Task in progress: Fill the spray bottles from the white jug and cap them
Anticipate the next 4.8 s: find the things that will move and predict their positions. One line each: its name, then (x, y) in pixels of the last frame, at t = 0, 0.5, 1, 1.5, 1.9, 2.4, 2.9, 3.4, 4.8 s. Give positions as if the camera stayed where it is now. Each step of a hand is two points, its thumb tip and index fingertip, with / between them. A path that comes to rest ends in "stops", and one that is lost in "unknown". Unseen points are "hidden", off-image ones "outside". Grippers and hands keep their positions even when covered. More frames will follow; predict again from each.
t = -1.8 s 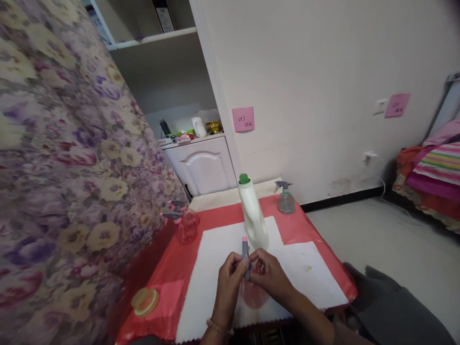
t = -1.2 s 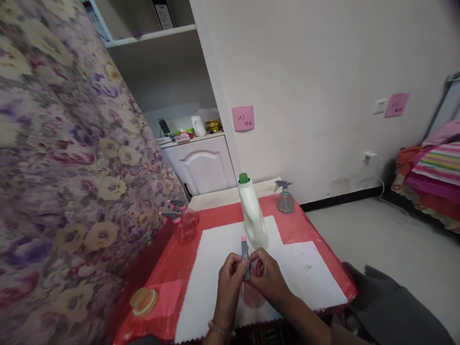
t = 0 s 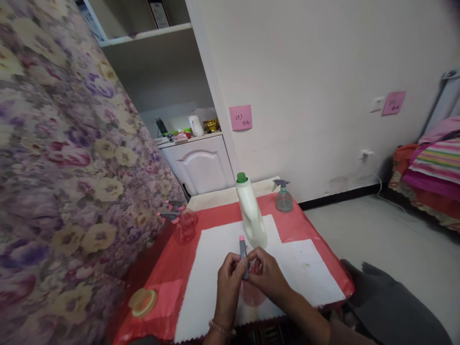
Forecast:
pink spray bottle with grey trigger: (252, 284) (252, 285) (252, 284) (252, 283) (251, 279) (249, 266) (253, 265) (252, 265) (287, 209)
left hand: (247, 258)/(246, 267) (247, 258)/(246, 267) (247, 260)/(246, 267) (246, 259)/(247, 259) (239, 262)/(247, 254) (243, 268)/(239, 254) (255, 279)/(241, 256) (236, 278)/(236, 273) unknown
right hand: (246, 273)/(250, 264) (244, 278)/(245, 266) (248, 274)/(245, 268) (248, 282)/(247, 261) (252, 284)/(248, 256) (262, 262)/(251, 247) (269, 262)/(259, 250) (251, 285)/(254, 248) (286, 217)/(290, 201)

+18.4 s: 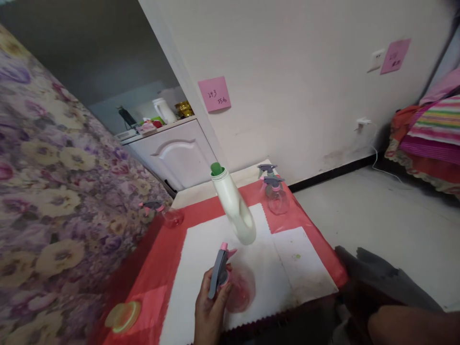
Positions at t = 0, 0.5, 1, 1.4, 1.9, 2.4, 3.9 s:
pink spray bottle body: (239, 288) (235, 300) (236, 294) stops
grey and pink spray head with tube: (218, 271) (223, 274) (221, 273) (220, 274) (203, 273) (174, 294) (188, 266)
left hand: (229, 282)/(224, 267) (234, 284)/(231, 271) (227, 290)/(228, 268) (226, 288)/(224, 276) (213, 289)/(211, 268) (190, 304)/(188, 278) (183, 277)/(188, 273)

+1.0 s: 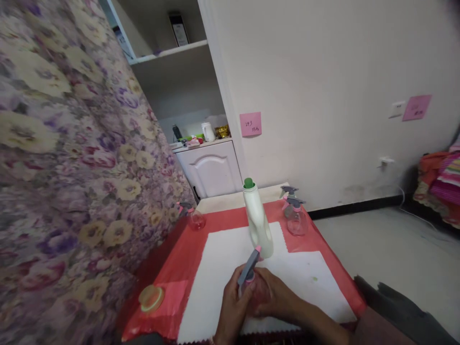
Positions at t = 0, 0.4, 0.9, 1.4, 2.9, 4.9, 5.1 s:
pink spray bottle body: (257, 292) (257, 294) (256, 295) (255, 295) (254, 296) (235, 281) (233, 280)
grey and pink spray head with tube: (249, 266) (249, 266) (238, 260) (218, 269) (211, 263) (205, 266) (205, 266)
white jug with green spout: (258, 218) (258, 218) (258, 218) (258, 218) (258, 218) (259, 221) (266, 229)
left hand: (255, 281)/(255, 264) (255, 278)/(251, 270) (247, 273)/(243, 259) (231, 277)/(227, 261) (206, 271)/(210, 269) (233, 294)/(230, 263) (231, 289)/(230, 263)
right hand: (258, 315)/(248, 272) (259, 315)/(250, 274) (258, 316)/(250, 277) (258, 318)/(251, 277) (261, 318)/(254, 277) (254, 223)/(260, 225) unknown

